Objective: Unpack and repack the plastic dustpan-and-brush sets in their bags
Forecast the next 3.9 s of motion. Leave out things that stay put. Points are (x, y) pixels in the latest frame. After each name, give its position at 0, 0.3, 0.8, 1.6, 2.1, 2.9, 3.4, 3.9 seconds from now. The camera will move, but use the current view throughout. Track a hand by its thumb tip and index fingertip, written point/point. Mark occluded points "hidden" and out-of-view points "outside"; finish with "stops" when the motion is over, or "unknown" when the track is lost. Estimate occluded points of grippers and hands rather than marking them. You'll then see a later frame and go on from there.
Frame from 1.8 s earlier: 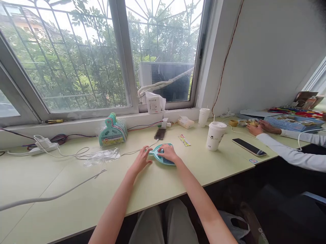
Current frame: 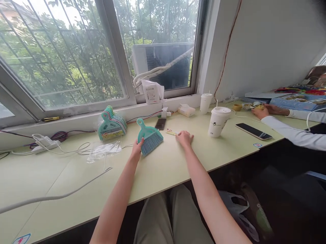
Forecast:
teal plastic dustpan: (149, 138) (144, 138) (146, 135) (152, 137) (152, 135) (152, 136) (157, 133) (156, 136)
teal brush with blue bristles: (149, 138) (145, 139) (147, 136) (152, 135) (151, 134) (152, 134) (156, 132) (155, 136)
colorful paper label: (173, 133) (171, 140) (163, 142) (155, 141) (156, 139) (157, 137) (162, 134) (161, 137)
clear plastic bag: (104, 151) (104, 151) (104, 151) (104, 151) (104, 151) (104, 151) (125, 137) (131, 139)
left hand: (144, 138)/(144, 138) (141, 139)/(139, 138) (142, 137)/(142, 137) (151, 142)/(148, 138) (150, 141)/(148, 136) (141, 138)/(140, 135) (128, 141)/(133, 140) (132, 144)/(134, 141)
right hand: (178, 136)/(180, 136) (177, 138)/(179, 134) (165, 137)/(163, 134) (161, 133)/(163, 128) (157, 137)/(159, 135) (158, 137)/(160, 135) (162, 135)/(164, 133) (161, 137)/(163, 135)

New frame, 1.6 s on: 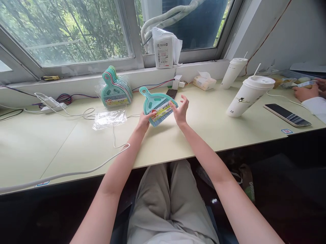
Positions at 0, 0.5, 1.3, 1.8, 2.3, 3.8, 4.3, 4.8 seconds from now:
teal plastic dustpan: (158, 107) (158, 106) (159, 106) (164, 104) (162, 108) (158, 103) (157, 103) (160, 101)
colorful paper label: (161, 113) (163, 110) (164, 107) (170, 105) (169, 109) (164, 106) stops
clear plastic bag: (110, 119) (110, 119) (110, 119) (128, 106) (136, 109) (140, 96) (150, 100) (157, 103)
left hand: (157, 113)/(154, 109) (156, 112)/(153, 106) (146, 107)/(145, 105) (132, 110)/(137, 109) (136, 114)/(138, 111) (133, 101)/(135, 98) (153, 107)/(156, 105) (158, 109)/(156, 103)
right hand: (169, 104)/(172, 99) (164, 108)/(167, 107) (165, 109)/(167, 107) (171, 107)/(173, 105) (169, 109)/(171, 107) (165, 107)/(167, 105) stops

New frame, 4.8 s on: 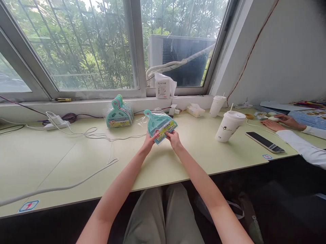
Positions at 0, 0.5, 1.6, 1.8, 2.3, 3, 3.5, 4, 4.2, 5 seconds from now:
teal plastic dustpan: (160, 125) (159, 123) (160, 124) (161, 123) (161, 125) (155, 130) (161, 127) (173, 125) (187, 127) (187, 122)
teal brush with blue bristles: (160, 125) (159, 122) (160, 123) (161, 122) (161, 124) (155, 129) (161, 126) (173, 124) (187, 126) (187, 121)
colorful paper label: (164, 131) (163, 130) (163, 130) (164, 127) (163, 130) (156, 135) (162, 131) (173, 130) (186, 129) (187, 125)
clear plastic bag: (157, 126) (158, 124) (160, 124) (161, 124) (161, 126) (155, 130) (161, 128) (173, 126) (187, 127) (187, 122)
left hand: (159, 132)/(156, 127) (159, 134)/(154, 127) (159, 135)/(153, 125) (162, 138)/(159, 129) (157, 133)/(154, 128) (151, 136)/(150, 132) (156, 138)/(154, 128) (138, 126)/(138, 126) (120, 123)/(116, 120) (113, 122)/(112, 120)
right hand: (164, 131)/(166, 130) (167, 128)/(167, 128) (170, 126)/(168, 126) (167, 129)/(168, 127) (165, 130)/(167, 128) (166, 131)/(166, 132) (168, 132)/(170, 130) (180, 130)/(185, 127) (193, 126)/(196, 124) (170, 130)/(166, 125)

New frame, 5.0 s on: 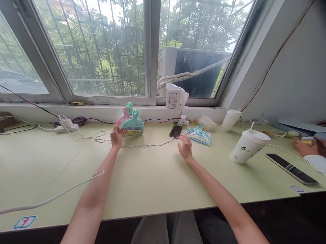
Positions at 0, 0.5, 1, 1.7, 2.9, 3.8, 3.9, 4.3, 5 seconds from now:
teal plastic dustpan: (132, 125) (168, 130) (166, 136) (167, 145) (166, 145) (164, 146) (164, 146) (168, 151) (171, 154)
teal brush with blue bristles: (132, 125) (167, 130) (166, 136) (167, 145) (166, 146) (164, 147) (163, 147) (168, 152) (170, 154)
colorful paper label: (131, 131) (174, 141) (175, 147) (177, 151) (176, 150) (174, 155) (181, 149) (220, 153) (218, 156)
clear plastic bag: (132, 125) (168, 131) (165, 137) (159, 134) (118, 147) stops
left hand: (122, 130)/(121, 128) (155, 139)/(154, 136) (161, 148)/(158, 142) (144, 138)/(147, 142) (162, 144)/(157, 140) (160, 144)/(155, 140) (155, 142)/(153, 140) (159, 143)/(160, 142) (162, 145)/(164, 144)
right hand: (180, 143)/(177, 138) (167, 150)/(163, 147) (174, 142)/(174, 143) (174, 145)/(178, 143) (178, 142)/(177, 144) (176, 152)/(180, 141) (189, 144)/(193, 139) (214, 145)/(216, 142) (198, 141)/(204, 134)

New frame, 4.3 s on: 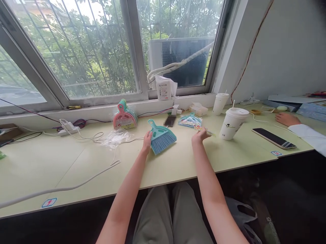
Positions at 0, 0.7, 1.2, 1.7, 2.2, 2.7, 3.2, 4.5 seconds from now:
teal plastic dustpan: (161, 138) (164, 139) (167, 139) (163, 139) (152, 141) (161, 140) (175, 153) (174, 142)
teal brush with blue bristles: (161, 138) (164, 140) (166, 140) (171, 138) (181, 143) (185, 140) (174, 145) (174, 141)
left hand: (152, 131)/(154, 131) (155, 132)/(157, 132) (159, 132)/(159, 130) (154, 131)/(156, 131) (138, 134)/(138, 134) (150, 139)/(149, 142) (163, 140)/(161, 147) (159, 142)/(163, 138)
right hand: (202, 126)/(205, 124) (187, 125)/(193, 118) (162, 132)/(163, 131) (168, 127)/(168, 132) (177, 133)/(179, 133) (180, 135)/(181, 131) (168, 140)/(168, 136) (168, 141)/(163, 135)

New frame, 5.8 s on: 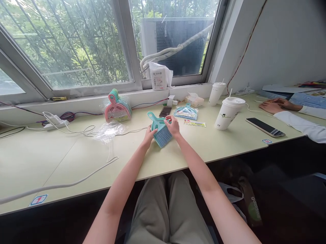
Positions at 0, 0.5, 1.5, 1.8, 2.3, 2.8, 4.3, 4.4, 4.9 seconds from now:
teal plastic dustpan: (161, 131) (147, 125) (150, 125) (149, 122) (152, 122) (155, 122) (160, 123) (160, 123) (163, 121)
teal brush with blue bristles: (161, 132) (147, 125) (149, 124) (149, 121) (151, 121) (154, 121) (159, 122) (159, 122) (163, 120)
colorful paper label: (195, 123) (175, 127) (154, 128) (153, 124) (155, 125) (158, 124) (165, 123) (164, 123) (168, 122)
clear plastic bag: (110, 131) (110, 131) (110, 131) (110, 131) (110, 131) (110, 131) (142, 113) (144, 114) (135, 114)
left hand: (158, 128)/(155, 125) (143, 126)/(142, 125) (150, 128)/(147, 123) (149, 127)/(146, 121) (152, 128)/(151, 123) (137, 123)/(136, 120) (139, 125)/(139, 125) (137, 124)/(137, 123) (124, 123)/(124, 119)
right hand: (167, 121)/(168, 118) (177, 125)/(179, 122) (153, 129)/(154, 121) (158, 123)/(162, 117) (160, 124)/(159, 122) (161, 124)/(162, 122) (166, 124)/(167, 121) (166, 124)/(167, 121) (168, 123)/(169, 120)

